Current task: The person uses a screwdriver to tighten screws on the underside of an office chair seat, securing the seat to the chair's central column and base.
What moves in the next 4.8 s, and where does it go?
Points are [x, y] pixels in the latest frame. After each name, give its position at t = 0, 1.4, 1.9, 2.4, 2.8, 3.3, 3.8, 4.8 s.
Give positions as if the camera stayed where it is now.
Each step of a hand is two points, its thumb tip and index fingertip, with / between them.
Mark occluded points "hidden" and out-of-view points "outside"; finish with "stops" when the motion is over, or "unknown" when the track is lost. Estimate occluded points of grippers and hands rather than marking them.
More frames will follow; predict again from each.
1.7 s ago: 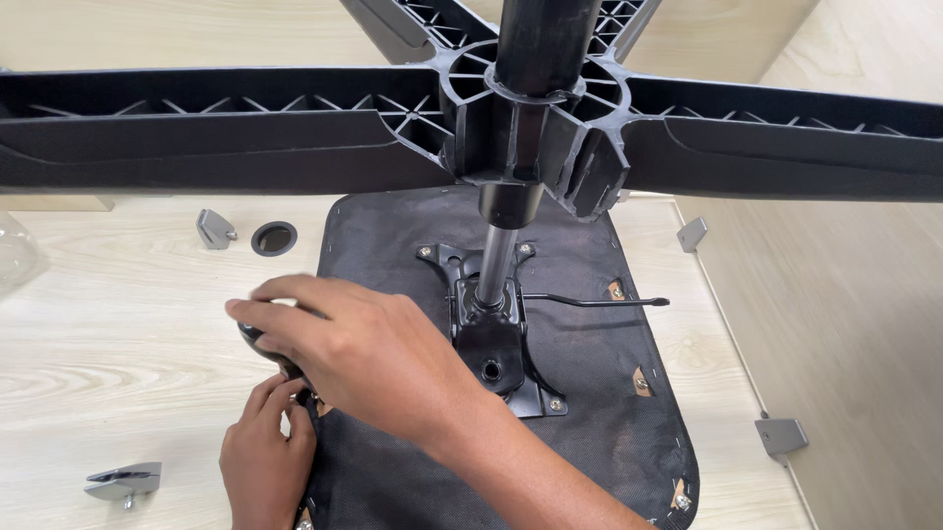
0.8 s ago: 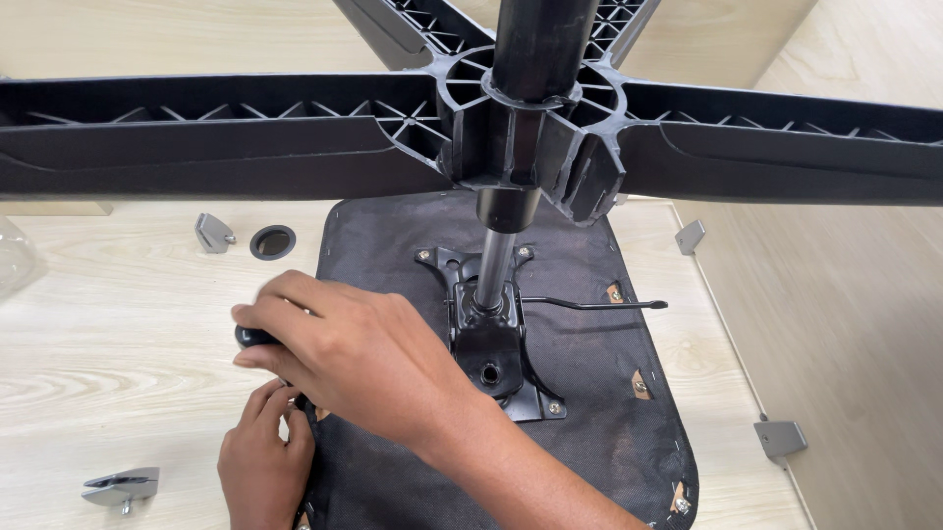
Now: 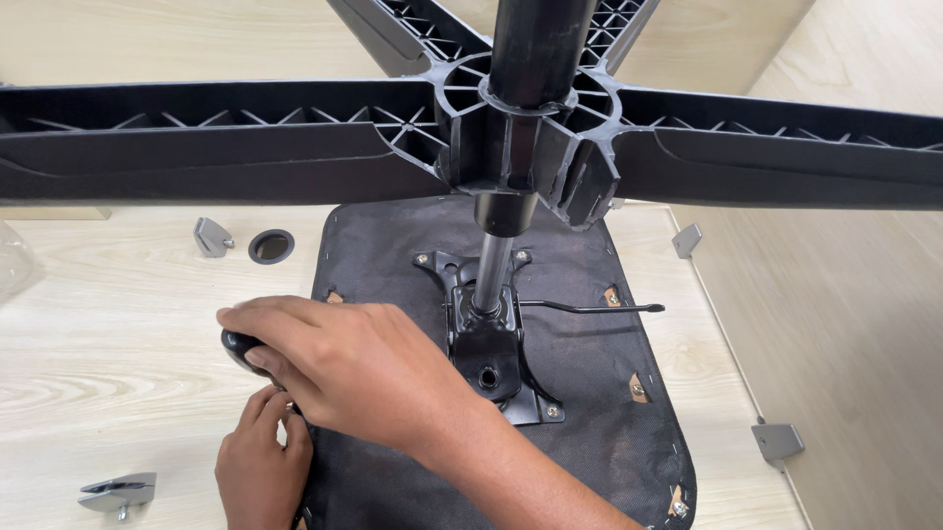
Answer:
left hand: [292, 413]/[290, 392] [292, 413]/[290, 394] [298, 416]/[292, 402] [306, 412]/[291, 396] [293, 413]/[287, 399] [292, 415]/[292, 411] [291, 409]/[287, 393] [291, 415]/[288, 406]
right hand: [245, 360]/[229, 319] [255, 374]/[227, 335] [241, 368]/[234, 331] [249, 380]/[213, 343] [237, 386]/[237, 339] [225, 386]/[246, 340] [243, 374]/[226, 338] [237, 387]/[239, 350]

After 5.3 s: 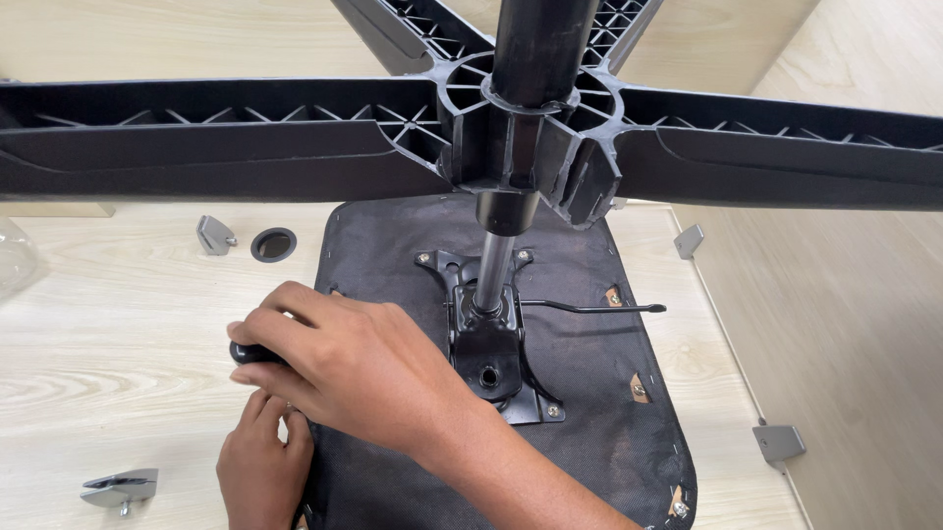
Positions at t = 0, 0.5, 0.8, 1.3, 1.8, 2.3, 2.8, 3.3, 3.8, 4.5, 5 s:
right hand: [252, 376]/[255, 344] [245, 381]/[242, 339] [256, 364]/[229, 331] [231, 379]/[240, 348] [236, 376]/[250, 334] [269, 371]/[229, 332] [263, 379]/[233, 340] [252, 383]/[258, 338] [263, 368]/[226, 331] [247, 374]/[227, 328] [253, 366]/[245, 326]

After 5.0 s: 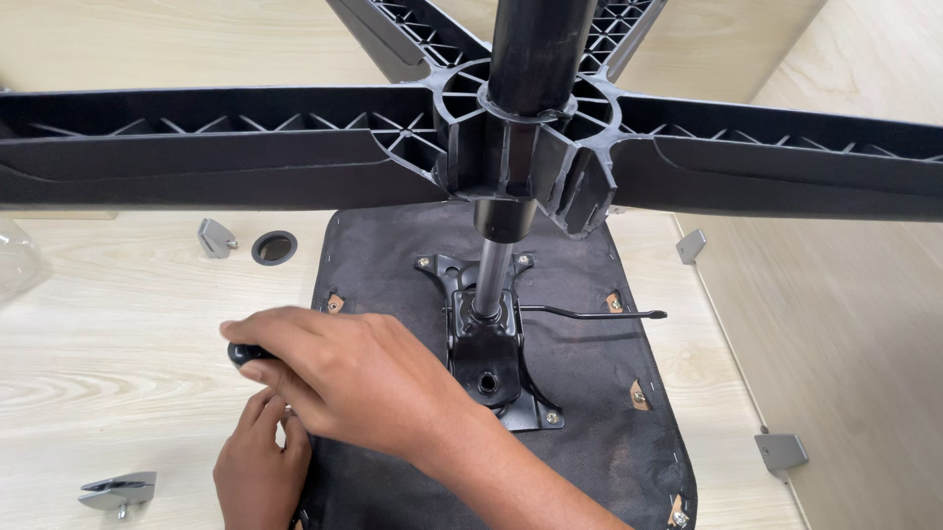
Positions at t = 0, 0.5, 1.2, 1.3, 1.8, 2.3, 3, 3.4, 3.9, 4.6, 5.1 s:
black-handled screwdriver: [248, 356] [262, 360] [255, 363] [261, 368] [258, 362] [264, 365] [272, 342] [265, 357] [268, 366] [267, 367] [249, 360]
left hand: [293, 415]/[289, 398] [292, 413]/[289, 393] [295, 413]/[288, 393] [292, 413]/[291, 394] [300, 413]/[289, 397] [290, 414]/[292, 397] [319, 414]/[295, 402] [321, 414]/[292, 400] [295, 420]/[275, 390] [284, 420]/[284, 391] [286, 418]/[276, 391]
right hand: [246, 374]/[239, 332] [237, 380]/[231, 339] [281, 379]/[215, 332] [304, 373]/[225, 327] [229, 393]/[236, 340] [301, 367]/[231, 321] [239, 369]/[268, 319] [240, 389]/[254, 344] [290, 378]/[218, 323] [310, 372]/[217, 328] [268, 367]/[223, 319]

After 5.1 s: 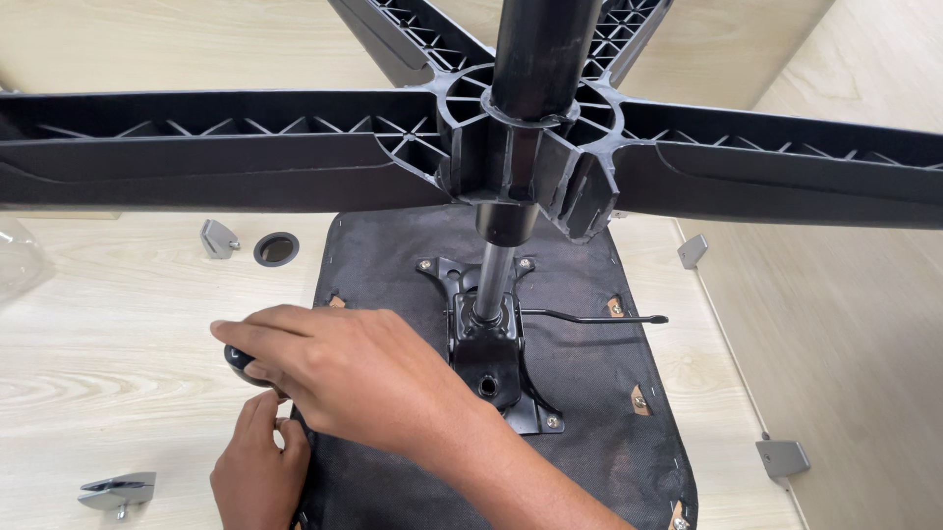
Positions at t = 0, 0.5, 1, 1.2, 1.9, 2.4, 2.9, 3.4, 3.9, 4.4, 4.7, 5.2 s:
black-handled screwdriver: [248, 364] [246, 363] [260, 374] [252, 364] [258, 354] [266, 352] [266, 359] [255, 357] [266, 368] [271, 366] [261, 362] [279, 354]
right hand: [266, 370]/[221, 322] [262, 373]/[224, 332] [288, 366]/[223, 336] [267, 383]/[240, 351] [268, 376]/[242, 336] [260, 380]/[260, 338] [254, 384]/[247, 342] [269, 379]/[225, 320] [291, 382]/[236, 327] [286, 374]/[228, 323] [276, 378]/[237, 339] [261, 379]/[260, 322]

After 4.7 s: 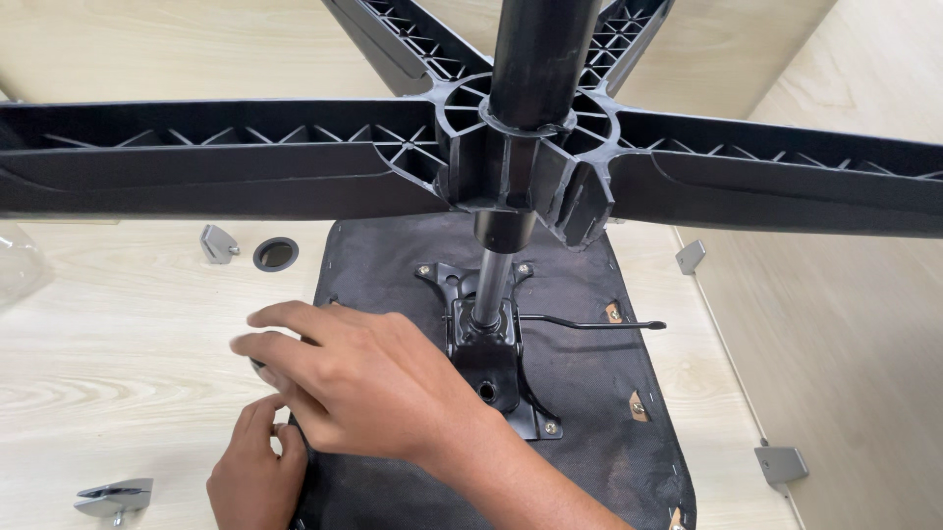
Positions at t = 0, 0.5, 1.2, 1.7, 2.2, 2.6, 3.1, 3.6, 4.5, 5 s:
black-handled screwdriver: [261, 365] [279, 357] [280, 373] [277, 373] [282, 354] [266, 360] [273, 355] [266, 370] [277, 356] [286, 367]
right hand: [275, 381]/[237, 342] [261, 381]/[260, 325] [302, 393]/[243, 326] [301, 397]/[243, 331] [264, 380]/[264, 327] [259, 382]/[245, 334] [262, 375]/[261, 332] [285, 383]/[247, 329] [263, 371]/[248, 333] [293, 379]/[250, 331]

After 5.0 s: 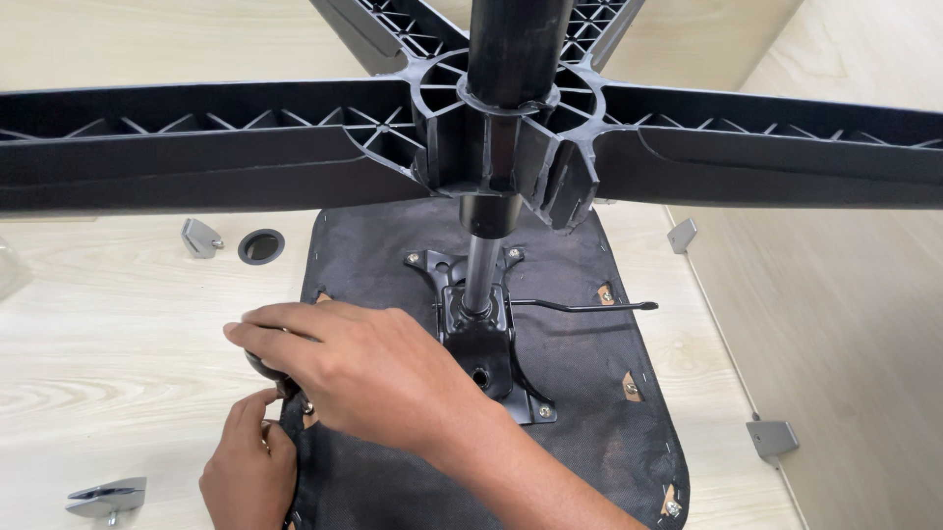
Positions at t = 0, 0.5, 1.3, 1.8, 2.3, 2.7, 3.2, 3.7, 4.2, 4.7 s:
right hand: [277, 380]/[231, 333] [273, 390]/[248, 341] [285, 383]/[233, 334] [261, 389]/[243, 338] [297, 394]/[240, 341] [266, 372]/[239, 331] [258, 383]/[241, 344] [303, 381]/[237, 344] [258, 371]/[235, 318] [254, 390]/[252, 340]

